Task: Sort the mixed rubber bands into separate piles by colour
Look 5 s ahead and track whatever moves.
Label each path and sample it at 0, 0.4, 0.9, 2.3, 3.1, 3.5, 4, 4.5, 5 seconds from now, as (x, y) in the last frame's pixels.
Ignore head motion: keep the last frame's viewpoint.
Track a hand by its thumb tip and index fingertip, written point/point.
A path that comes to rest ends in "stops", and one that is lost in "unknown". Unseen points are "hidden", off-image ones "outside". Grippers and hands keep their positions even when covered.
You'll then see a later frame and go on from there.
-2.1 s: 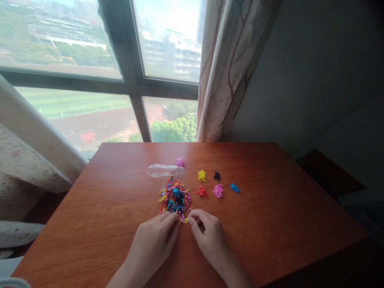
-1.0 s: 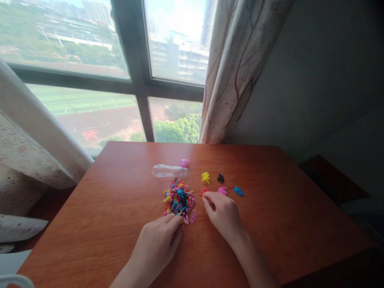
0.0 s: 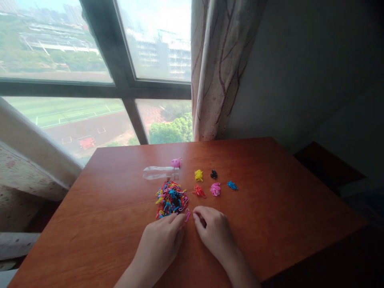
pink rubber band: (187, 215) (188, 213) (214, 189) hidden hidden hidden hidden hidden hidden
pink rubber band: hidden hidden hidden (180, 219) (189, 217) (217, 192) (215, 191) hidden hidden
left hand: (178, 225)/(185, 222) (181, 219)/(185, 221) (207, 193)/(208, 196) (171, 228)/(177, 229) (171, 228)/(176, 230) (171, 228)/(177, 230) (171, 227)/(177, 229) (173, 232)/(175, 232) (171, 228)/(175, 229)
right hand: (198, 215)/(194, 220) (198, 215)/(194, 220) (201, 217)/(198, 221) (186, 223)/(182, 227) (197, 219)/(192, 223) (221, 196)/(218, 196) (218, 197)/(214, 195) (197, 218)/(191, 219) (197, 218)/(192, 220)

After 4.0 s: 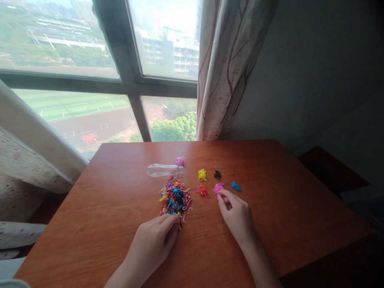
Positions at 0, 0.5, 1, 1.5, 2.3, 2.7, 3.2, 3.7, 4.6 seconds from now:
yellow rubber band: hidden hidden hidden (178, 209) (202, 171) hidden hidden hidden hidden
left hand: (175, 225)/(180, 227) (176, 230)/(178, 230) (174, 226)/(179, 227) (175, 216)/(178, 214) (201, 171)/(203, 172) (194, 176)/(196, 178) (169, 221)/(174, 219) (170, 226)/(175, 224) (168, 226)/(175, 226)
right hand: (221, 197)/(217, 195) (200, 217)/(194, 218) (200, 217)/(195, 218) (200, 219)/(194, 221) (201, 220)/(193, 221) (200, 220)/(194, 222) (188, 231)/(185, 234) (187, 227)/(183, 231) (193, 226)/(189, 231)

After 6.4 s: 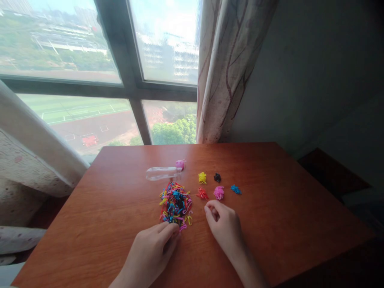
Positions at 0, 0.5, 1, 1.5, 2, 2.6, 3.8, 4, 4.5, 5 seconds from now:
pink rubber band: (183, 227) (184, 227) (204, 202) (223, 192) hidden hidden hidden hidden hidden hidden
pink rubber band: hidden hidden hidden hidden hidden (184, 220) (184, 223) (187, 220) (221, 195) hidden
left hand: (175, 233)/(178, 235) (176, 231)/(180, 233) (195, 204)/(197, 208) (217, 194)/(217, 197) (204, 197)/(205, 202) (175, 233)/(181, 236) stops
right hand: (208, 208)/(207, 213) (198, 227)/(196, 235) (198, 229)/(196, 237) (198, 228)/(194, 233) (199, 228)/(195, 234) (198, 227)/(195, 235) (189, 224)/(186, 231) (192, 223)/(188, 228) (224, 196)/(223, 200) (213, 212)/(210, 215)

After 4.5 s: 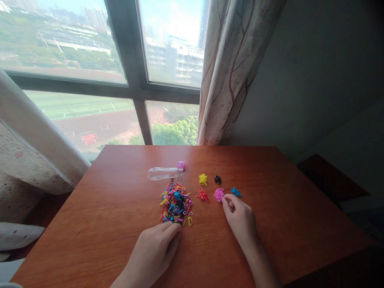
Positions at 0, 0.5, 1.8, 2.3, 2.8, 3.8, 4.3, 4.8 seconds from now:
yellow rubber band: (190, 222) (190, 222) hidden (204, 177) hidden hidden hidden hidden
black rubber band: hidden hidden hidden hidden hidden hidden (176, 231) (191, 219)
left hand: (175, 232)/(178, 240) (177, 233)/(180, 240) (195, 192)/(197, 195) (204, 178)/(204, 179) (185, 194)/(188, 195) (167, 232)/(172, 234) stops
right hand: (225, 199)/(223, 202) (213, 213)/(210, 217) (206, 221)/(203, 226) (207, 221)/(203, 226) (206, 221)/(204, 228) (182, 236)/(178, 237) (183, 235)/(179, 241) (196, 218)/(194, 224)

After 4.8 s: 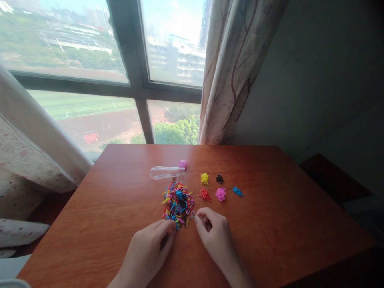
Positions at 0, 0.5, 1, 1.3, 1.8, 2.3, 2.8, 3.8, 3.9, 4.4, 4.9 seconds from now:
black rubber band: (193, 218) (221, 178) hidden hidden hidden hidden hidden hidden hidden hidden hidden
blue rubber band: hidden hidden hidden hidden hidden hidden (173, 225) (182, 230) (183, 230) (188, 234) (233, 198)
left hand: (168, 232)/(175, 234) (169, 232)/(175, 234) (170, 232)/(175, 235) (170, 232)/(176, 234) (172, 230)/(173, 231) (168, 231)/(171, 231) (169, 228)/(172, 228) (174, 235)/(180, 234) (174, 236)/(181, 236) (177, 237)/(185, 236) (173, 237)/(183, 230)
right hand: (198, 217)/(196, 223) (225, 178)/(224, 182) (222, 186)/(220, 189) (203, 215)/(200, 220) (199, 224)/(196, 229) (199, 224)/(196, 231) (200, 224)/(197, 230) (199, 225)/(195, 230) (198, 225)/(194, 230) (193, 236)/(187, 236) (238, 203)/(234, 203)

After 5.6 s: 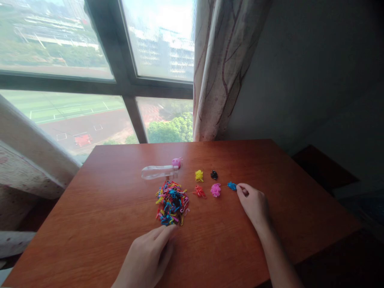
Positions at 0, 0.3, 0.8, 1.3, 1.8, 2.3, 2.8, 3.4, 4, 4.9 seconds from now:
yellow rubber band: (182, 221) (182, 221) (182, 221) (182, 221) (182, 221) (182, 221) (182, 221) (182, 221) (183, 218) (198, 175)
left hand: (166, 240)/(179, 231) (166, 239)/(178, 232) (166, 233)/(171, 231) (169, 230)/(171, 231) (165, 228)/(168, 226) (168, 230)/(172, 227) (176, 224)/(177, 228) (171, 227)/(176, 226) (176, 225)/(179, 229) (192, 177)/(193, 181)
right hand: (239, 187)/(237, 188) (242, 188)/(238, 189) (215, 205)/(210, 209) (199, 216)/(194, 221) stops

